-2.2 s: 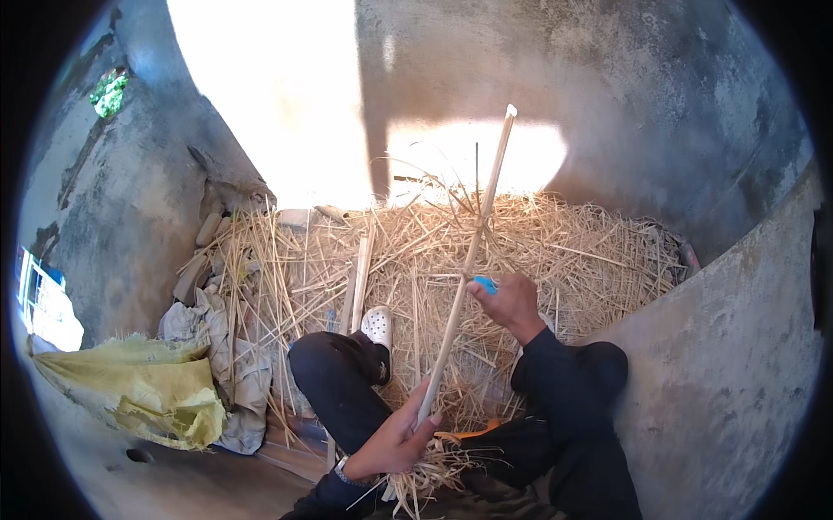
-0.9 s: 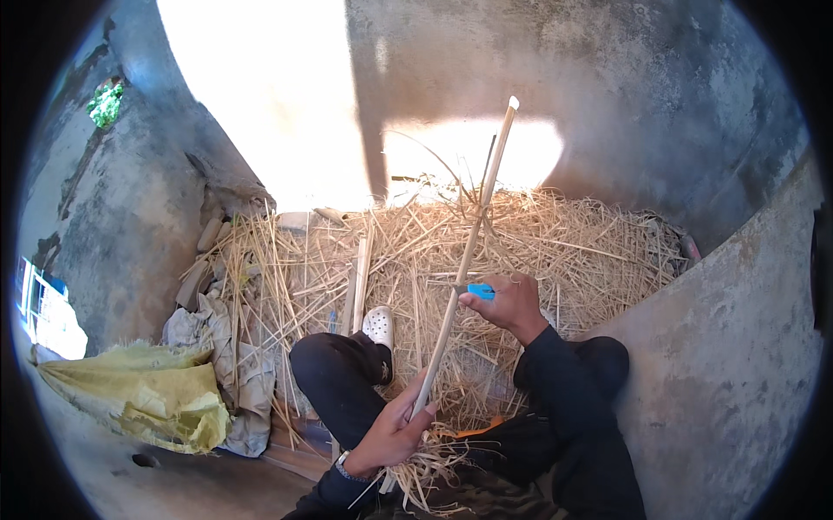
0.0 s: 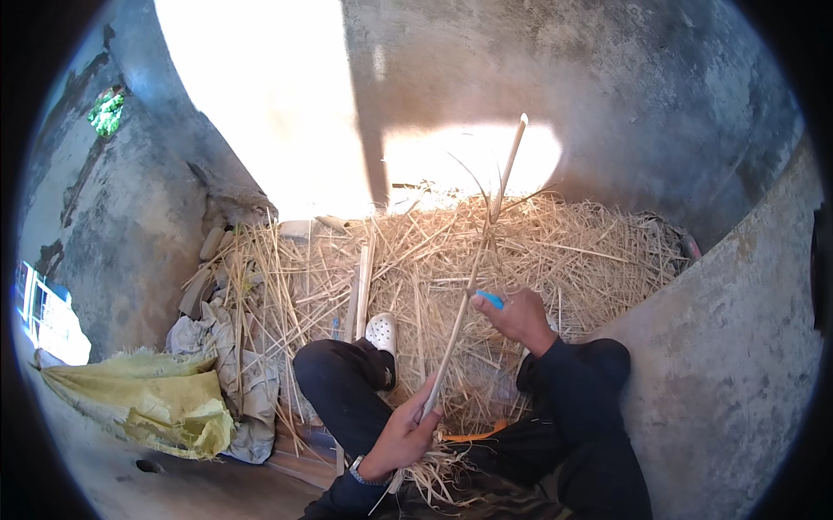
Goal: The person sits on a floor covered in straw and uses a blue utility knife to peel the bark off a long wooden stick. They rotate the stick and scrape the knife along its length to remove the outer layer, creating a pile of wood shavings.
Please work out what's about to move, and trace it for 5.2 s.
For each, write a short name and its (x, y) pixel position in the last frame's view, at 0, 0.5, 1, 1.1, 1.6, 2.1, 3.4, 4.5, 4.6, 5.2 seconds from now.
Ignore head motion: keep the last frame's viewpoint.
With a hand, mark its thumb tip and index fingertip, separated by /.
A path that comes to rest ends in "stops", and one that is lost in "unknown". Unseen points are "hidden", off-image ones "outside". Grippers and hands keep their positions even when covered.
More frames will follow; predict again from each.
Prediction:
long bamboo stick: (470, 289) (462, 292) (456, 298) (458, 296) (464, 312) (405, 272) (377, 211) (360, 233) (357, 235) (363, 199)
blue utility knife: (491, 299) (470, 324) (470, 313) (474, 304) (548, 331) (613, 353) hidden hidden hidden hidden
left hand: (441, 412)/(437, 376) (431, 413)/(429, 376) (427, 417)/(426, 378) (430, 419)/(429, 381) (437, 419)/(437, 378) (359, 364)/(368, 317) (356, 151)/(349, 188) (293, 187)/(338, 191) (296, 188)/(340, 191) (320, 153)/(359, 150)
right hand: (471, 302)/(497, 314) (454, 328)/(481, 324) (452, 323)/(485, 320) (456, 307)/(490, 310) (493, 255)/(507, 289) (608, 359)/(595, 372) (532, 454)/(542, 458) (533, 466)/(541, 470) (534, 468)/(542, 471) (564, 381)/(572, 375)

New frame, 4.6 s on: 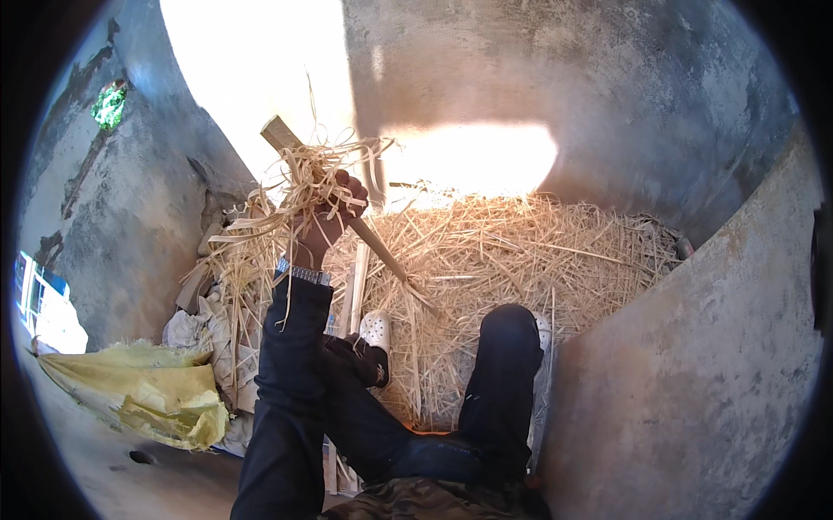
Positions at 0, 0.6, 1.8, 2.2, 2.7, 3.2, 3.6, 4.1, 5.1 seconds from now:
long bamboo stick: (357, 225) (364, 191) (412, 202) (395, 209) (367, 213) (365, 209) (360, 205) (368, 195) (349, 213)
machete with wooden handle: hidden (615, 305) (471, 259) (441, 304) (437, 333) (430, 312) (432, 320) (432, 312) (445, 353)
left hand: (299, 178)/(342, 182) (324, 145)/(362, 143) (413, 162)/(426, 167) (380, 152)/(393, 157) (330, 160)/(360, 155) (295, 175)/(334, 169) (301, 167)/(320, 175) (323, 152)/(327, 170) (289, 172)/(309, 177)
right hand: (527, 467)/(535, 471) (557, 377)/(566, 372) (447, 330)/(452, 324) (439, 347)/(439, 346) (440, 348)/(445, 343) (422, 352)/(423, 353) (435, 358)/(441, 352) (423, 351)/(426, 352) (439, 366)/(446, 365)

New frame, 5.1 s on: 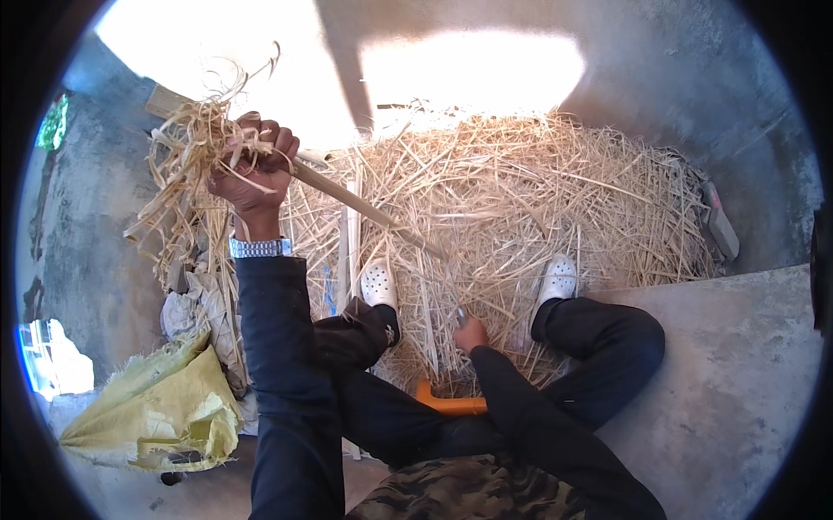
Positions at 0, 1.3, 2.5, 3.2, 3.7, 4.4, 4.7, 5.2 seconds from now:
long bamboo stick: (315, 179) (322, 174) (359, 157) (371, 157) (361, 168) (349, 160) (341, 161) (354, 175)
machete with wooden handle: (458, 305) (469, 297) (441, 275) (451, 282) (448, 290) (429, 245) (420, 247) (420, 242)
left hand: (214, 147)/(249, 141) (225, 113)/(265, 116) (308, 86)/(317, 73) (348, 63)/(366, 92) (330, 61)/(352, 98) (310, 74)/(338, 109) (287, 85)/(327, 85) (297, 90)/(328, 93)
right hand: (453, 321)/(459, 319) (469, 329)/(471, 331) (443, 322)/(449, 315) (454, 318)/(458, 314) (453, 317)/(454, 317) (433, 311)/(437, 308) (429, 312)/(435, 313) (429, 307)/(432, 306)

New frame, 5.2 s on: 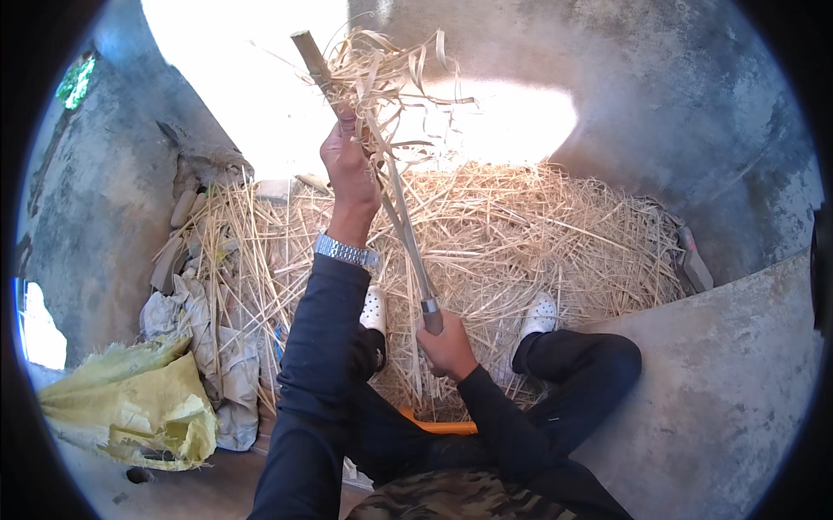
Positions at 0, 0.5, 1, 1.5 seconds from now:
long bamboo stick: (381, 192) (389, 193) (408, 186) (419, 189)
machete with wooden handle: (419, 266) (436, 289) (448, 317) (443, 284)
left hand: (345, 108)/(369, 116) (365, 108)/(381, 129) (401, 92)/(406, 130) (415, 85)/(415, 123)
right hand: (423, 327)/(426, 327) (430, 340)/(432, 336) (443, 340)/(447, 340) (440, 335)/(442, 330)

